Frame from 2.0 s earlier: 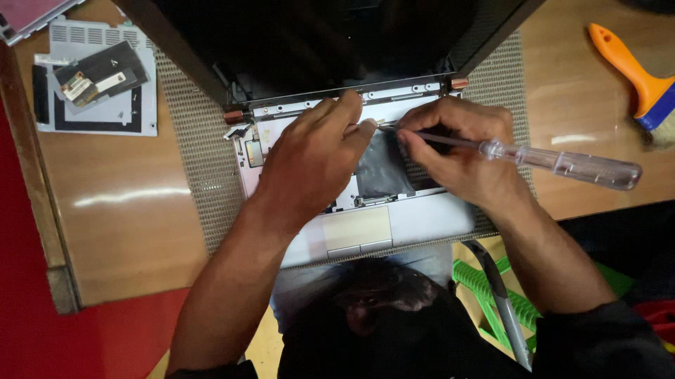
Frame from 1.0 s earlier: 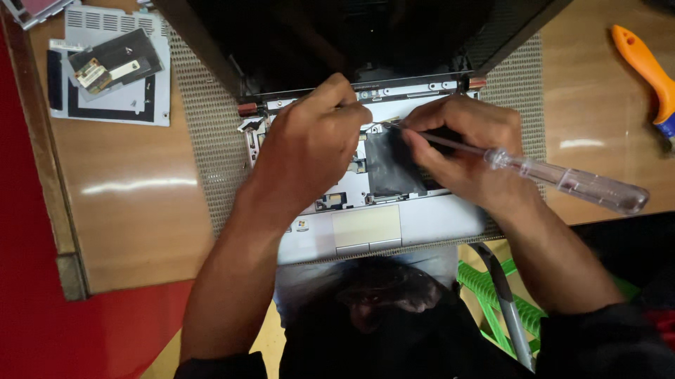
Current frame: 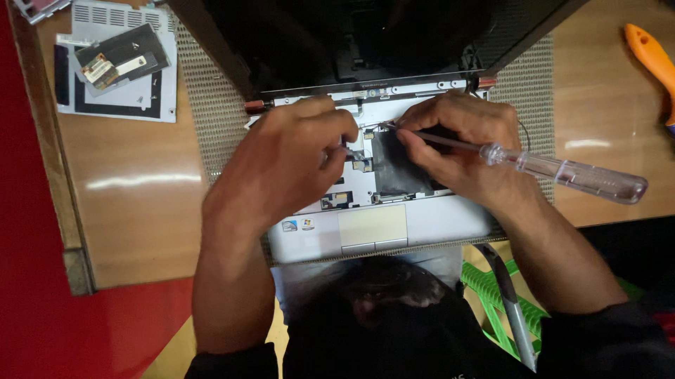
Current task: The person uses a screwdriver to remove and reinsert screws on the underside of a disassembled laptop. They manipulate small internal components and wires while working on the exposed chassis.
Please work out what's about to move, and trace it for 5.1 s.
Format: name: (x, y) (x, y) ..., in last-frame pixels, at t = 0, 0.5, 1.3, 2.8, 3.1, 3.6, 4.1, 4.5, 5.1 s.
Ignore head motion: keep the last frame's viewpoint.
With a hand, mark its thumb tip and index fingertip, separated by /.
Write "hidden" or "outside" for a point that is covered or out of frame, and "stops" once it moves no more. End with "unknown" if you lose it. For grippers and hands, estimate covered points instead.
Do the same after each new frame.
clear-handled screwdriver: (519, 160) (521, 157) (507, 165) (497, 147) (495, 119) (496, 119) (495, 124) (501, 130) (488, 165)
left hand: (334, 146)/(344, 147) (339, 166)/(349, 151) (338, 152)/(350, 129) (357, 165)/(357, 133) (341, 148)/(348, 131) (352, 169)/(358, 164) (357, 159)/(365, 163) (352, 159)/(363, 163) (367, 160)/(372, 162)
right hand: (395, 134)/(404, 130) (396, 133)/(407, 128) (386, 136)/(396, 128) (380, 132)/(391, 130) (376, 123)/(392, 126) (375, 124)/(388, 129) (379, 123)/(392, 128) (385, 125)/(389, 123) (380, 138)/(385, 133)

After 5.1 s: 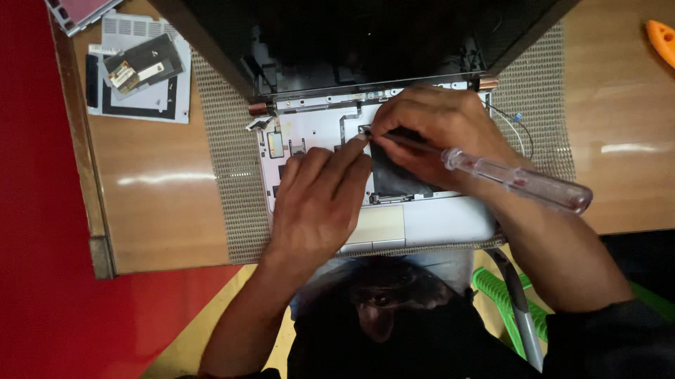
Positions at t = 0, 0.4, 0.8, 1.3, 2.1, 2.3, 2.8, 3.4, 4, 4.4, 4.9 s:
clear-handled screwdriver: (479, 167) (482, 130) (482, 120) (497, 100) (444, 135) (488, 83) (490, 94) (471, 129) (598, 92) (575, 85) (595, 83)
thin black wire: (362, 131) (361, 134) (361, 135) (362, 134) (361, 135) (361, 135) (362, 135) (359, 137) (359, 152) (361, 155) (356, 161)
left hand: (358, 161)/(364, 163) (366, 163)/(365, 170) (367, 166)/(374, 161) (368, 166)/(373, 164) (369, 166)/(374, 162) (369, 165)/(373, 163) (367, 164)/(371, 164) (373, 167)/(373, 167) (350, 178)/(351, 177) (353, 182)/(358, 180) (330, 194)/(340, 186)
right hand: (372, 140)/(377, 136) (366, 141)/(369, 128) (371, 131)/(370, 123) (377, 125)/(375, 125) (354, 129)/(365, 135) (370, 123)/(374, 123) (371, 123)/(374, 124) (369, 135)/(372, 132) (580, 151)/(578, 195) (564, 135)/(586, 166) (610, 116)/(619, 121)

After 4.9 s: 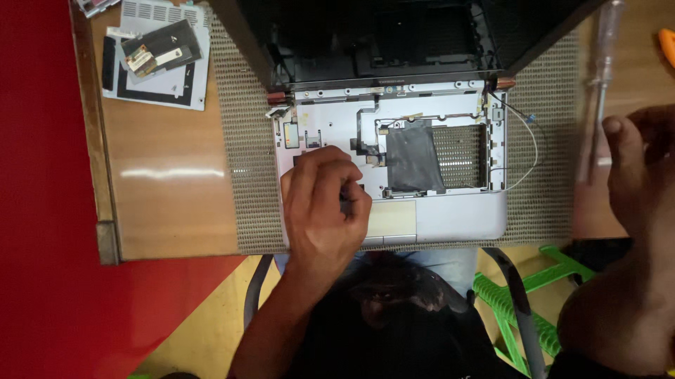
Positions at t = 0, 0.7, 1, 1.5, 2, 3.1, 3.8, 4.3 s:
left hand: (345, 183)/(356, 175) (374, 148)/(382, 145) (381, 156)/(367, 152) (368, 150)/(365, 145) (358, 144)/(359, 151) (376, 153)/(367, 144) (363, 141)/(347, 170) (358, 129)/(349, 152)
right hand: (620, 119)/(629, 124) (390, 161)/(387, 153) (386, 153)/(386, 145) (374, 154)/(381, 140) (374, 145)/(375, 138) (381, 153)/(382, 144) (384, 157)/(382, 151) (381, 146)/(380, 137)

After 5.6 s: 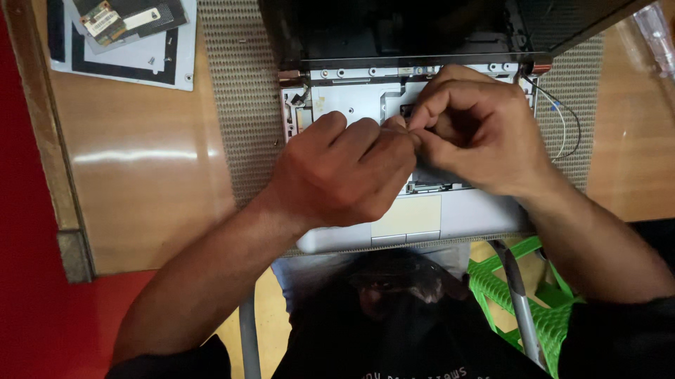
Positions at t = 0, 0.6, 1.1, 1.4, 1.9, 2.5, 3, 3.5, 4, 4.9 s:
thin black wire: (409, 132) hidden hidden hidden hidden (395, 144) (397, 140) (397, 141) (403, 148) (403, 147)
left hand: (397, 120)/(381, 163) (378, 108)/(384, 118) (376, 107)/(382, 122) (370, 107)/(382, 121) (381, 106)/(382, 122) (368, 115)/(379, 123) (361, 113)/(385, 121) (368, 166)/(392, 147) (376, 171)/(381, 158) (365, 154)/(392, 143)
right hand: (409, 133)/(413, 127) (407, 141)/(418, 153) (406, 142)/(423, 149) (416, 144)/(419, 146) (403, 148)/(402, 144) (413, 145)/(402, 144) (409, 145)/(397, 142) (401, 155)/(403, 136) (422, 168)/(413, 155) (424, 168)/(408, 151)

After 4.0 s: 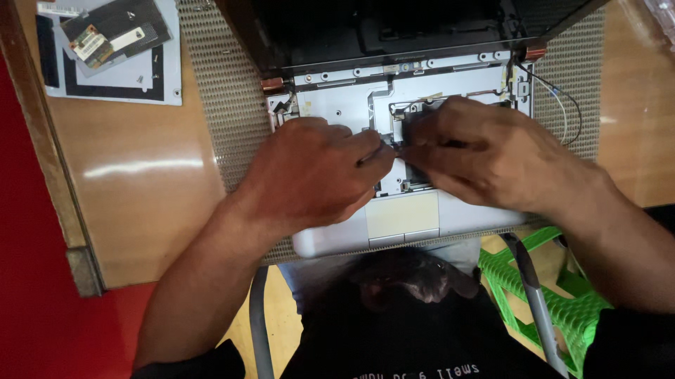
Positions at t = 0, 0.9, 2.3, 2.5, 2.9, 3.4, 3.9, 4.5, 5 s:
thin black wire: (393, 147) (393, 146) (395, 145) (395, 142) (387, 140) (394, 139) (395, 141) (407, 135) (401, 147)
left hand: (368, 172)/(373, 159) (354, 156)/(380, 143) (357, 162)/(367, 161) (357, 158)/(375, 146) (380, 153)/(386, 127) (375, 135)/(376, 137) (382, 133)/(376, 132) (383, 130)/(396, 124) (382, 131)/(391, 130)
right hand: (414, 166)/(403, 153) (416, 166)/(398, 150) (416, 165)/(393, 149) (405, 151)/(400, 136) (404, 136)/(407, 131) (407, 125)/(406, 125) (397, 129)/(407, 131) (406, 132)/(413, 132) (404, 146)/(408, 137)

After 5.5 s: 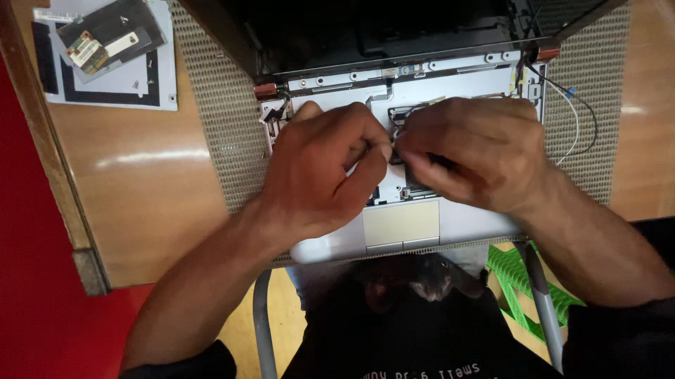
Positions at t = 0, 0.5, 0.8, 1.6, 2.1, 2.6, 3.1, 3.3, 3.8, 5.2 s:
thin black wire: (393, 151) (391, 155) (395, 159) (380, 148) (387, 145) (391, 145) (397, 152) (395, 150) hidden hidden
left hand: (369, 153)/(377, 159) (372, 156)/(374, 158) (377, 156)/(375, 156) (350, 144)/(352, 134) (357, 168)/(358, 171) (361, 163)/(372, 158) (351, 162)/(366, 159) (352, 167)/(363, 160) (364, 160)/(372, 160) (367, 162)/(378, 160)
right hand: (400, 142)/(404, 141) (393, 139)/(401, 145) (398, 137)/(406, 146) (396, 152)/(400, 151) (394, 160)/(398, 152) (405, 177)/(403, 162) (408, 175)/(393, 154) (408, 171)/(393, 153) (413, 174)/(396, 158) (474, 167)/(504, 203)

